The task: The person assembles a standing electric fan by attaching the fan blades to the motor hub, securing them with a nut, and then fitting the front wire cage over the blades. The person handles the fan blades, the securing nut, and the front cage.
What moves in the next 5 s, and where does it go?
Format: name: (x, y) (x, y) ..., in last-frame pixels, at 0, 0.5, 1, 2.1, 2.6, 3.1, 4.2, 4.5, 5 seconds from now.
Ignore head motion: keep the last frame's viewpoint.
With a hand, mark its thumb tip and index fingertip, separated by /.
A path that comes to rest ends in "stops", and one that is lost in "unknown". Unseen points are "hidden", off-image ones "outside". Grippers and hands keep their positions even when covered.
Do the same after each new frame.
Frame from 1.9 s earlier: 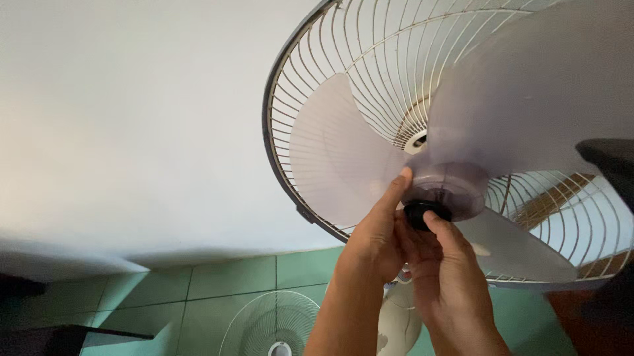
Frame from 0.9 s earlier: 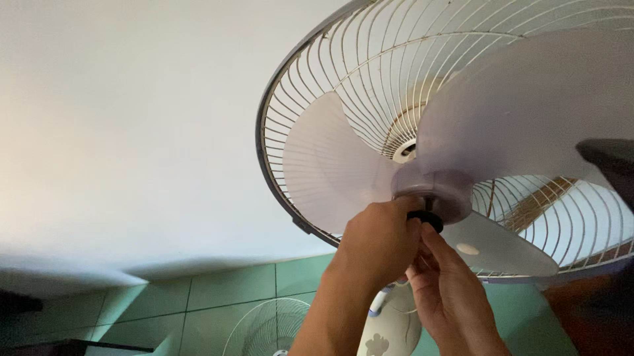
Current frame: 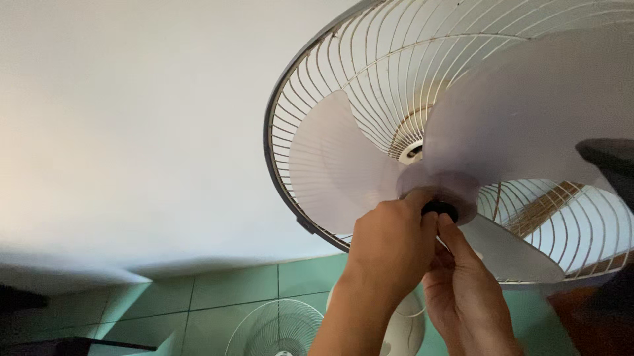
left hand: (431, 216)/(428, 212) (401, 183)/(379, 221) (429, 175)/(432, 203) (419, 184)/(424, 210) (412, 180)/(425, 218) (413, 185)/(422, 225) (407, 189)/(426, 213) (409, 185)/(428, 210) (414, 181)/(431, 210)
right hand: (451, 224)/(430, 223) (445, 214)/(429, 218) (457, 228)/(422, 215) (464, 221)/(427, 223) (461, 217)/(423, 224) (454, 216)/(417, 220) (463, 213)/(433, 228) (453, 212)/(432, 221) (424, 214)/(455, 218)

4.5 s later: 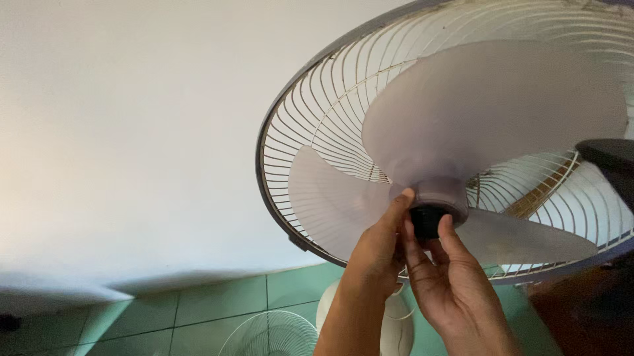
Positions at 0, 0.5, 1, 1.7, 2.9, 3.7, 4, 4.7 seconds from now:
black blade nut: (429, 221) (431, 217) (433, 214) (432, 218) (432, 217) (436, 213) (424, 199) (425, 198)
translucent purple fan blades: (429, 191) (430, 189) (432, 186) (432, 191) (433, 188) (433, 184) (431, 175) (438, 169)
left hand: (403, 193)/(420, 217) (408, 189)/(423, 217) (411, 184)/(420, 225) (413, 191)/(421, 220) (411, 190)/(421, 232) (421, 194)/(425, 236) (435, 201)/(431, 229) (440, 197)/(417, 209)
right hand: (445, 219)/(424, 227) (419, 221)/(448, 224) (459, 224)/(419, 230) (455, 226)/(421, 234) (451, 228)/(420, 234) (454, 216)/(422, 230) (448, 212)/(418, 226) (468, 199)/(473, 189)

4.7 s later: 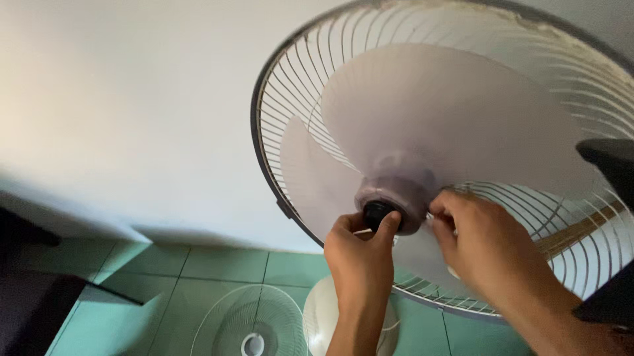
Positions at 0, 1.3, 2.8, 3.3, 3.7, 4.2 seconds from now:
left hand: (391, 216)/(372, 224) (362, 201)/(395, 243) (366, 201)/(364, 224) (352, 196)/(392, 234) (396, 215)/(370, 216) (368, 203)/(367, 224)
right hand: (427, 227)/(438, 219) (438, 232)/(438, 186) (435, 229)/(435, 189) (437, 227)/(436, 187) (433, 227)/(433, 187) (434, 228)/(430, 182)

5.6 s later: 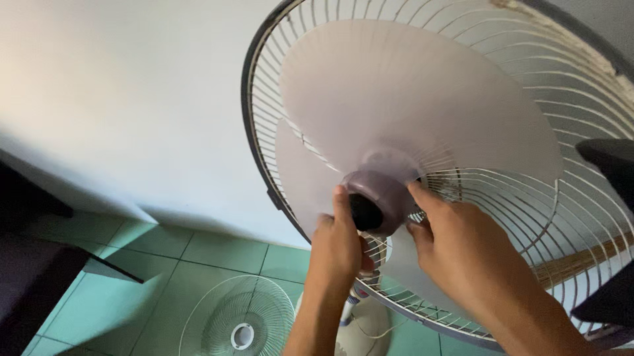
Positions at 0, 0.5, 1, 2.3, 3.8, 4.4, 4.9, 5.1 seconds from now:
translucent purple fan blades: (381, 187) (382, 185) (382, 189) (383, 188) (373, 188) (387, 181) (394, 191) (396, 192)
left hand: (339, 196)/(355, 228) (338, 193)/(360, 232) (341, 199)/(378, 235) (364, 204)/(366, 218) (313, 205)/(339, 231) (385, 208)/(351, 201) (381, 232)/(349, 218) (384, 231)/(352, 219)
right hand: (412, 235)/(416, 193) (409, 230)/(414, 189) (413, 231)/(419, 191) (412, 232)/(417, 191) (433, 326)/(436, 272) (462, 229)/(496, 142) (509, 165)/(502, 161) (506, 153)/(498, 161)

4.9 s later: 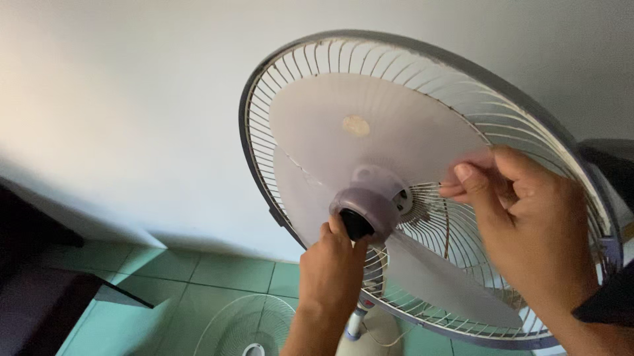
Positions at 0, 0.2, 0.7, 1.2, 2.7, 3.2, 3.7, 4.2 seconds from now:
black blade nut: (356, 223) (357, 225) (352, 218) (347, 218) (349, 224) (361, 223) (461, 192) (461, 192)
translucent purple fan blades: (371, 202) (372, 203) (366, 195) (361, 201) (355, 205) (357, 207) (531, 158) (531, 158)
standing fan with gray-rimmed rear cage: (399, 196) (399, 196) (399, 196) (399, 196) (389, 187) (388, 187) (515, 125) (515, 125)
left hand: (368, 240)/(338, 228) (370, 238)/(340, 229) (368, 229)/(338, 228) (361, 228)/(333, 226) (350, 213)/(351, 226) (350, 217)/(346, 228) (262, 265)/(279, 259) outside
right hand: (465, 173)/(460, 169) (460, 163)/(456, 169) (432, 241)/(436, 233) (394, 268)/(392, 264) (430, 113)/(434, 66) (441, 102)/(434, 63) (372, 186)/(361, 150) (300, 350)/(298, 342)

